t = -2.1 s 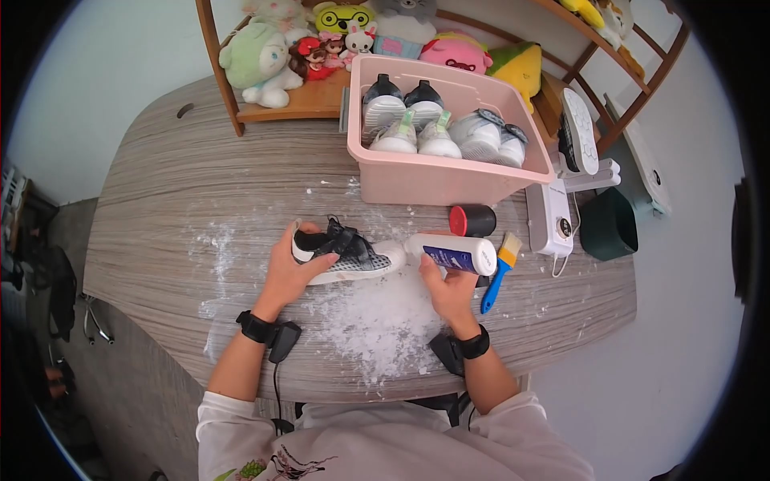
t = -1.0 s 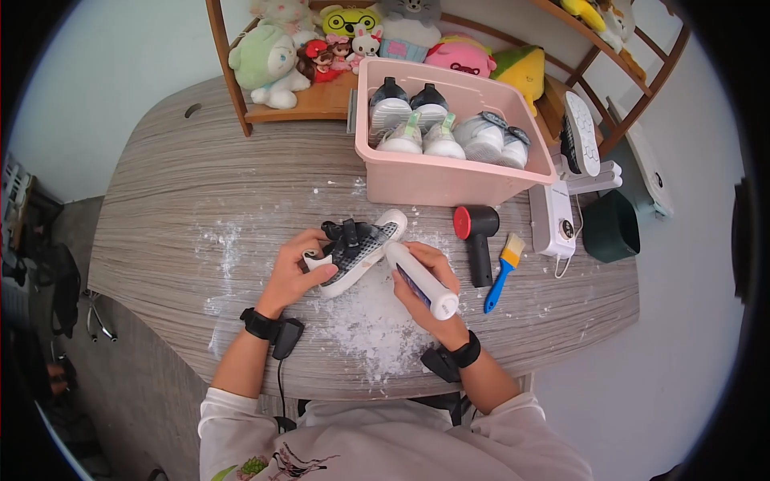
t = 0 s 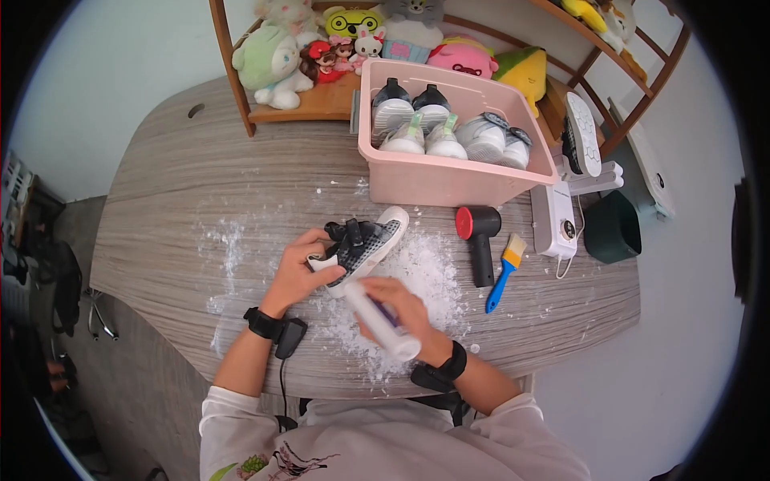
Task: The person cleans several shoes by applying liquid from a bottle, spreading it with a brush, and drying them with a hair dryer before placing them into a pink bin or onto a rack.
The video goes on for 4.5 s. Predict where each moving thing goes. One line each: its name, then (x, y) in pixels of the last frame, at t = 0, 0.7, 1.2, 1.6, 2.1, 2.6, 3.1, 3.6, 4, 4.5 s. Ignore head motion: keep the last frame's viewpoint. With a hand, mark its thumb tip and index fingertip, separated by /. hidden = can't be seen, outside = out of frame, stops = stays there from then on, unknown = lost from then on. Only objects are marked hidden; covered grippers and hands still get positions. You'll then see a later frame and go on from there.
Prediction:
black checkered sneaker with white sole: (361, 245) (358, 247) (354, 247) (347, 246) (346, 267) (336, 309) (338, 321) (338, 284) (329, 263) (343, 234)
white bottle with blue label: (381, 320) (418, 283) (449, 254) (447, 245) (440, 247) (425, 250) (418, 247) (419, 269) (424, 280) (501, 255)
left hand: (343, 273)/(332, 259) (337, 264)/(323, 254) (328, 268)/(324, 233) (318, 247)/(308, 215) (311, 246)/(319, 230) (327, 266)/(332, 254) (340, 280)/(348, 269) (322, 246)/(319, 241) (303, 229)/(296, 223) (300, 233)/(296, 220)
right hand: (364, 313)/(374, 281) (389, 283)/(401, 257) (417, 255)/(435, 236) (421, 245)/(424, 243) (413, 253)/(416, 253) (398, 265)/(399, 260) (404, 257)/(394, 266) (392, 281)/(396, 267) (398, 300)/(400, 277) (481, 271)/(489, 254)

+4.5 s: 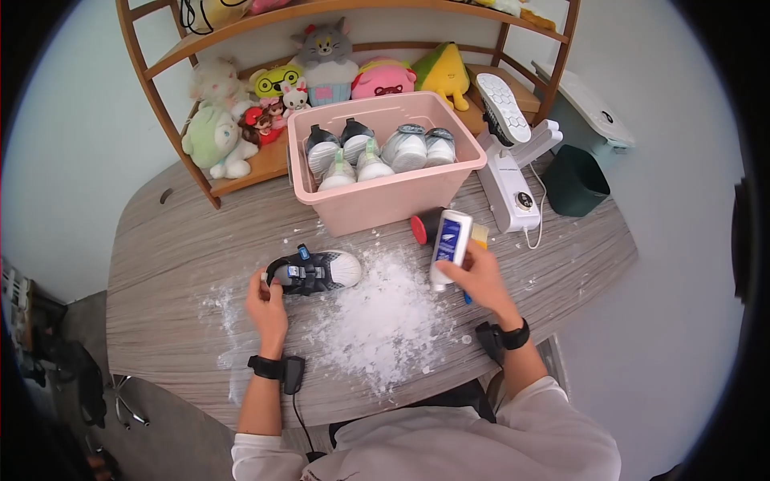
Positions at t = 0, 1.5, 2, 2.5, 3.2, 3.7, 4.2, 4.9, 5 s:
black checkered sneaker with white sole: (313, 272) (325, 284) (325, 285) (328, 284) (327, 284) (330, 283) (329, 283) (325, 281) (323, 278)
white bottle with blue label: (450, 247) (482, 258) stops
black and red hair dryer: (428, 226) (408, 242) (357, 263) (378, 257) (373, 256) (375, 257) (380, 253) stops
left hand: (277, 281)/(270, 271) (324, 308)/(303, 271) (326, 310)/(307, 273) (325, 308)/(306, 274) (327, 307)/(307, 274) (329, 307)/(308, 273) (327, 307)/(307, 272) (326, 299)/(302, 274) (322, 296)/(299, 274)
right hand: (438, 267)/(444, 249) (429, 261)/(433, 236) (384, 275)/(379, 261) (405, 267)/(399, 254) (401, 268)/(399, 252) (400, 270)/(400, 256) (403, 252)/(406, 255) stops

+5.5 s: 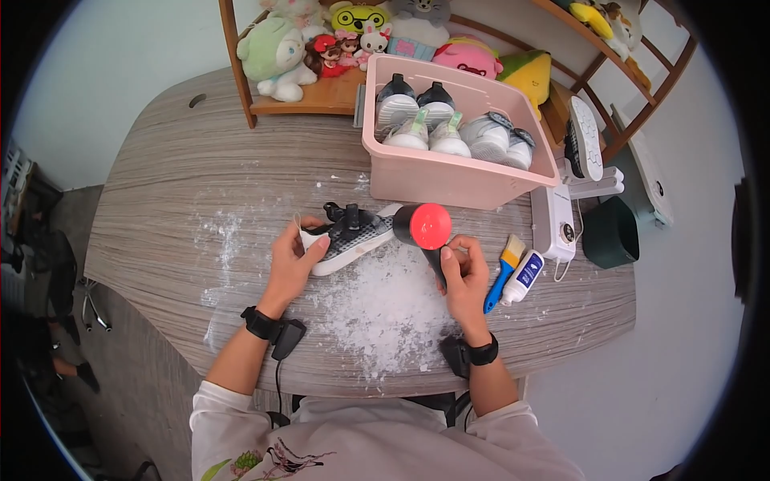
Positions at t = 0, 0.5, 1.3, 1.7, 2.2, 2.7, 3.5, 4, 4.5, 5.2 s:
black checkered sneaker with white sole: (350, 236) (350, 234) (357, 230) (349, 240) (346, 243) (341, 253) (341, 297) (341, 300) (330, 256) (330, 254)
black and red hair dryer: (427, 234) (402, 250) (350, 300) (407, 246) (424, 232) (410, 256) (402, 257) (405, 249) (395, 252) (442, 233)
left hand: (326, 238)/(320, 225) (328, 239)/(324, 229) (333, 244)/(323, 248) (327, 242)/(317, 247) (326, 254)/(320, 218) (306, 230)/(303, 215) (335, 255)/(339, 238) (333, 258)/(341, 244) (298, 222)/(292, 213) (308, 232)/(311, 222)
right hand: (443, 251)/(447, 250) (419, 267)/(427, 261) (375, 313)/(381, 296) (428, 263)/(434, 260) (443, 244)/(446, 248) (438, 253)/(434, 260) (430, 256)/(425, 261) (433, 252)/(427, 258) (420, 270)/(428, 258) (405, 292)/(426, 250)

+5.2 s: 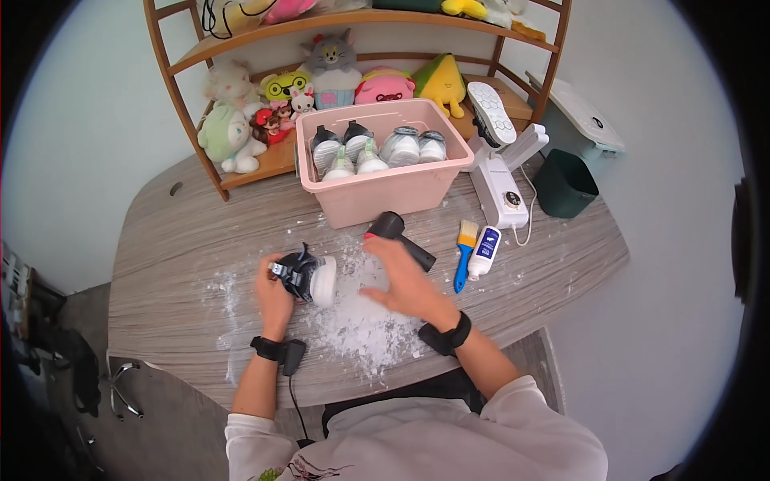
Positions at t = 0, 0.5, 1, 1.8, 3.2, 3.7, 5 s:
black checkered sneaker with white sole: (306, 277) (460, 223) (568, 114) (546, 126) (541, 134) stops
left hand: (286, 266)/(286, 258) (298, 255)/(289, 238) unknown
right hand: (367, 287)/(367, 247) (440, 248)/(480, 197) (561, 107)/(580, 109) (533, 139)/(558, 137) (484, 134)/(511, 124) (485, 162)/(518, 146) (395, 251)/(405, 217)

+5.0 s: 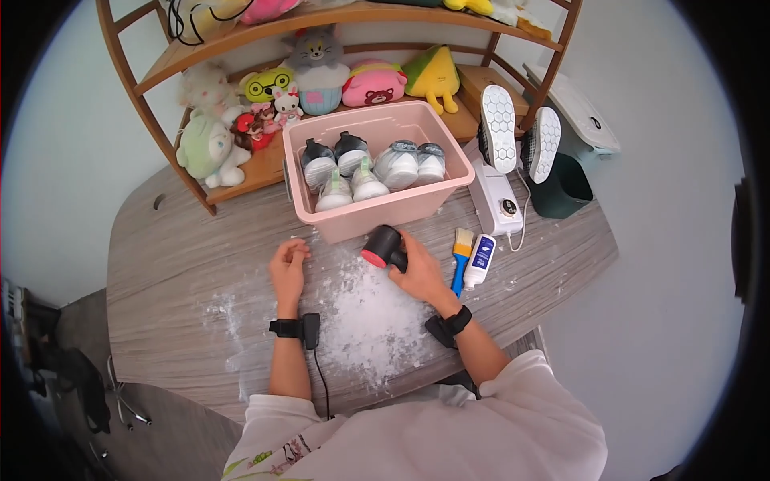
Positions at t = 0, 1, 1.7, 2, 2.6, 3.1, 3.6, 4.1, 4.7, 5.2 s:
black checkered sneaker with white sole: (543, 144) (543, 144) (543, 144) (543, 144) (546, 145) (557, 137) (580, 128) (519, 144) (476, 178) (446, 154)
black checkered sneaker with white sole: (498, 129) (498, 129) (498, 129) (498, 129) (498, 129) (496, 127) (519, 123) (467, 151) (423, 197) hidden
black and red hair dryer: (386, 249) (386, 248) (401, 259) stops
left hand: (299, 248)/(303, 243) (301, 248)/(305, 243) (303, 247)/(306, 243) (301, 245)/(305, 242) (492, 162)/(483, 150) (506, 122)/(476, 104) (519, 107)/(501, 112) (463, 136)/(457, 127) (413, 197)/(399, 172) (344, 205)/(337, 194)
right hand: (393, 269)/(402, 233) (394, 268)/(403, 232) (462, 234)/(478, 208) (520, 212)/(536, 194) (535, 173)/(559, 167) (544, 164)/(563, 157) (567, 158)/(587, 149) (555, 155)/(539, 142) (513, 179)/(480, 174) (482, 133)/(494, 161)

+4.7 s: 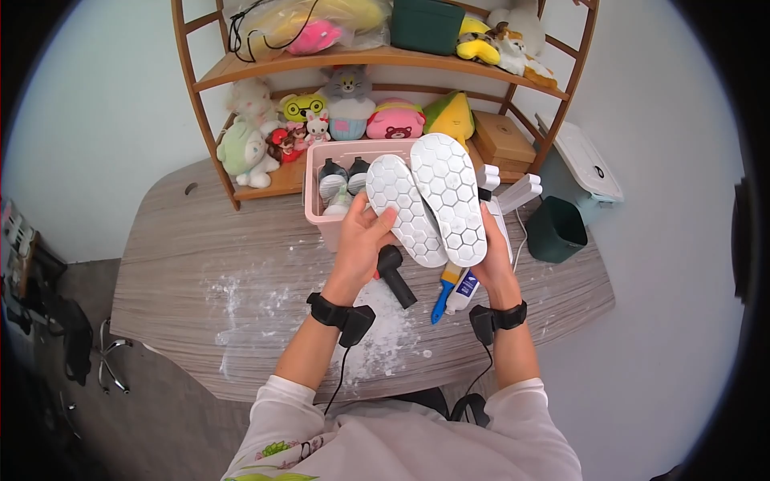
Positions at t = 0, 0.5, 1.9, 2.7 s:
black checkered sneaker with white sole: (449, 198) (417, 173) (405, 153) (416, 168)
black checkered sneaker with white sole: (404, 210) hidden (379, 152) (387, 162)
left hand: (392, 207)/(387, 188) (341, 208)/(337, 200) (355, 215)/(345, 205) unknown
right hand: (482, 203)/(456, 198) (448, 158)/(460, 183) (362, 127)/(383, 132) (377, 125)/(396, 130)

